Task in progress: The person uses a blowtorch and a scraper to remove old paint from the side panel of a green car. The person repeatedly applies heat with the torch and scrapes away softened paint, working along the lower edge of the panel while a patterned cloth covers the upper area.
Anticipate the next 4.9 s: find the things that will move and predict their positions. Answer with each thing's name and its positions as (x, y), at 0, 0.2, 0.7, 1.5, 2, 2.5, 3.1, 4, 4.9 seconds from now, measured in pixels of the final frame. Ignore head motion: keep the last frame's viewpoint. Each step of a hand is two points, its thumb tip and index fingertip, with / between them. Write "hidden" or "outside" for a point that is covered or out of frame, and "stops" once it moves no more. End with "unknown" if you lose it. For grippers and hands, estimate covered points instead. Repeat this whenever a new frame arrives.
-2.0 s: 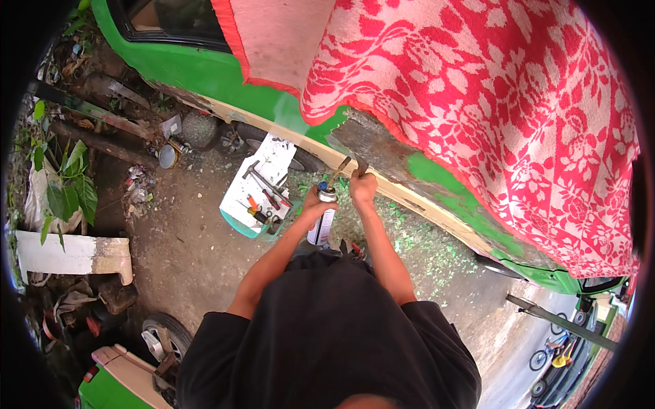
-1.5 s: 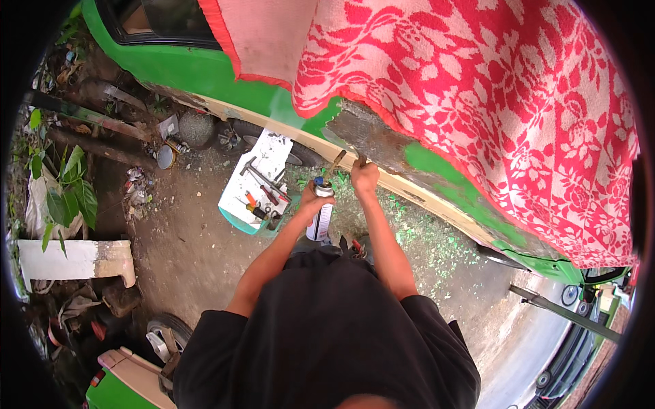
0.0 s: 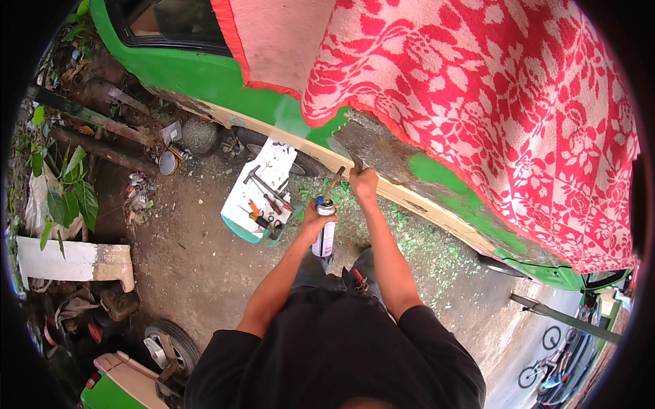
gas canister blowtorch: (325, 210) (326, 208) (326, 206) (323, 207) (321, 207) (317, 207) (328, 216) (362, 225) (359, 227)
wooden-handled metal scraper: (358, 167) (361, 167) (364, 166) (356, 166) (351, 162) (349, 160) (396, 201) (397, 196) (394, 195)
left hand: (337, 219)/(326, 205) (338, 217)/(327, 205) (337, 215)/(326, 202) (333, 217)/(323, 202) (333, 218)/(321, 204) (329, 216)/(317, 203) (340, 226)/(328, 212) (376, 233)/(360, 222) (371, 233)/(355, 223)
right hand: (353, 170)/(357, 180) (355, 170)/(359, 182) (358, 167)/(363, 182) (353, 169)/(356, 180) (347, 163)/(351, 175) (345, 164)/(350, 175) (394, 202)/(392, 212) (395, 205)/(401, 215) (390, 203)/(393, 210)

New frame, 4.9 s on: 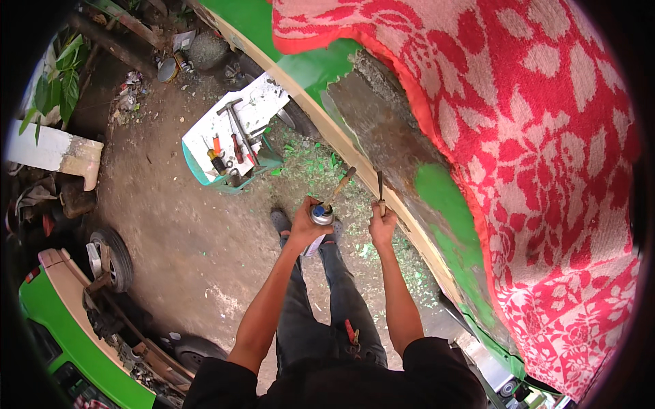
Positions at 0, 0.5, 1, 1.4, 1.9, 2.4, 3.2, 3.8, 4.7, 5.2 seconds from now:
wooden-handled metal scraper: (381, 194) (371, 174) (379, 190) (381, 187) (376, 185) (376, 185) (364, 162) (382, 188) stops
left hand: (332, 227)/(319, 206) (329, 224)/(318, 202) (331, 221)/(321, 198) (332, 218)/(323, 196) (335, 218)/(324, 196) (330, 217)/(319, 194) (332, 220)/(320, 200) (330, 220)/(320, 199) (336, 218)/(326, 196) (338, 219)/(327, 196)
right hand: (373, 200)/(372, 210) (365, 185)/(366, 197) (372, 195)/(375, 209) (373, 194)/(378, 209) (369, 193)/(373, 208) (368, 189)/(372, 204) (360, 178)/(362, 189) (373, 199)/(376, 207) (389, 197)/(381, 206) (387, 193)/(378, 205)

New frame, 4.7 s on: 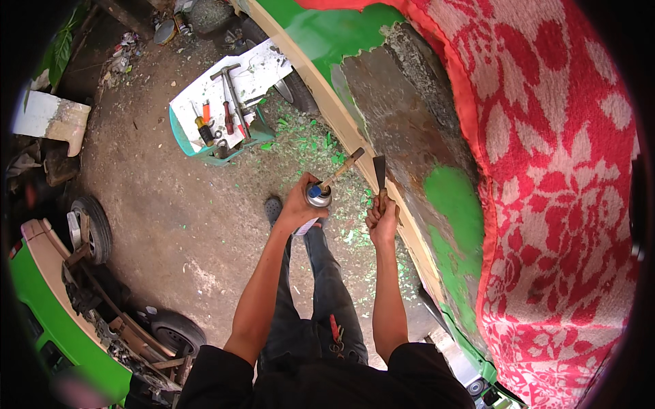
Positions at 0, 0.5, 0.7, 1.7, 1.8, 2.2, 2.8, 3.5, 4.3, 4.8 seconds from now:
gas canister blowtorch: (319, 194) (321, 194) (320, 194) (322, 191) (321, 191) (321, 190) (306, 199) (303, 203) (303, 202) (304, 193)
wooden-handled metal scraper: (382, 183) (379, 181) (380, 181) (380, 178) (379, 178) (375, 172) (374, 176) (371, 177) (366, 160) (377, 173)
left hand: (328, 212)/(319, 187) (329, 212)/(320, 186) (329, 212)/(320, 186) (330, 210)/(321, 183) (330, 209)/(321, 183) (330, 209)/(321, 183) (317, 216)/(306, 191) (316, 224)/(303, 196) (311, 222)/(304, 194) (309, 212)/(302, 187)
right hand: (387, 194)/(377, 203) (385, 191)/(374, 201) (384, 192)/(377, 203) (379, 192)/(374, 197) (378, 191)/(373, 197) (374, 184)/(369, 193) (372, 184)/(365, 195) (370, 190)/(362, 199) (367, 179)/(360, 188) (373, 187)/(365, 194)

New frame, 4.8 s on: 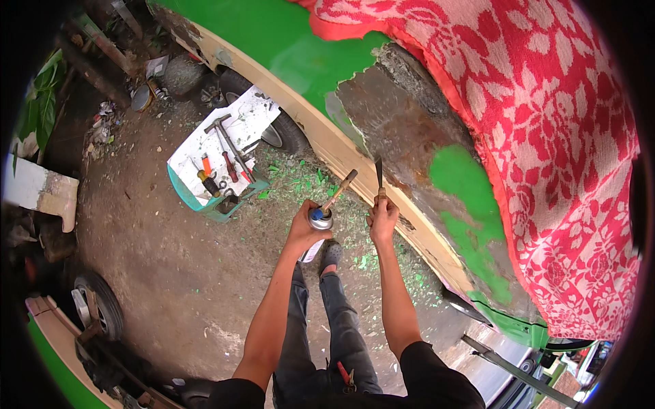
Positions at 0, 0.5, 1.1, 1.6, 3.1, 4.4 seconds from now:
gas canister blowtorch: (321, 217) (324, 210) (330, 209) (327, 209) (314, 220) (304, 239)
left hand: (331, 234)/(318, 212) (332, 225)/(319, 204) (340, 224)/(327, 204) (338, 223)/(324, 204) (325, 234)/(312, 213) (317, 252)/(303, 232)
right hand: (381, 195)/(376, 204) (383, 195)/(378, 204) (385, 194)/(381, 205) (377, 188)/(374, 198) (383, 190)/(379, 200) (381, 185)/(382, 191)

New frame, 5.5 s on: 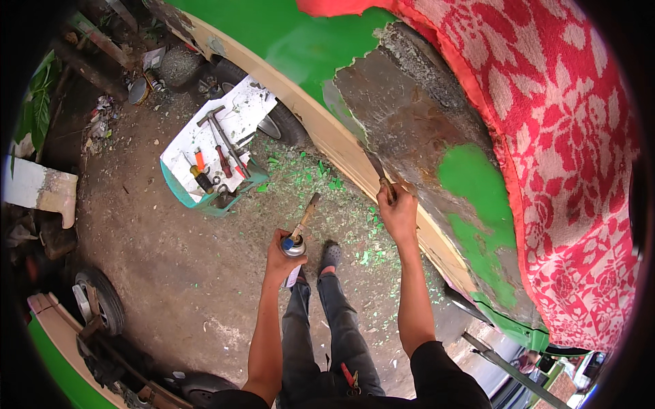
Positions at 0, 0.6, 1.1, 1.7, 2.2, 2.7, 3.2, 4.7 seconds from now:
right hand: (384, 189)/(388, 195) (385, 188)/(388, 197) (378, 184)/(383, 194) (376, 182)/(378, 193) (378, 186)/(381, 190) (392, 189)/(388, 202) (381, 186)/(377, 200) (380, 192)/(376, 203)

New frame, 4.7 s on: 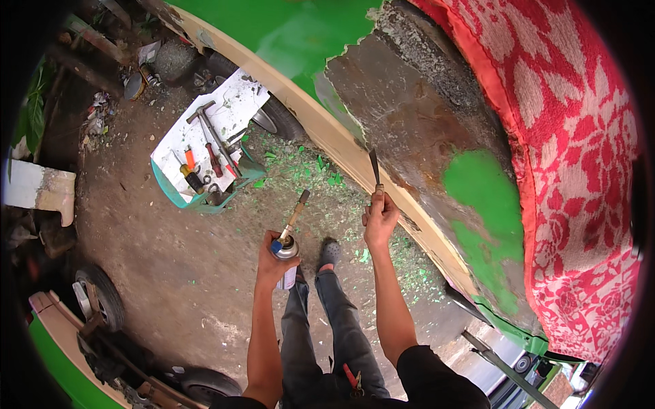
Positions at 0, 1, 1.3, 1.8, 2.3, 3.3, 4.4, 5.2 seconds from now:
gas canister blowtorch: (285, 246) (285, 254) (284, 253) (289, 256) (295, 277) (282, 238) (305, 224) (304, 208)
wooden-handled metal scraper: (377, 178) (377, 176) (377, 174) (359, 198) (400, 245) (379, 221) (375, 163) (368, 162)
left hand: (300, 260)/(284, 240) (300, 265)/(282, 247) (300, 266)/(283, 247) (306, 272)/(287, 252) (316, 294)/(291, 272) (297, 264)/(284, 230) (323, 246)/(304, 214) (321, 231)/(304, 200)
right hand: (379, 195)/(374, 206) (379, 185)/(373, 200) (376, 182)/(371, 197) (356, 197)/(359, 213) (403, 246)/(396, 262) (383, 232)/(366, 248) (377, 164)/(373, 184) (370, 159)/(365, 177)

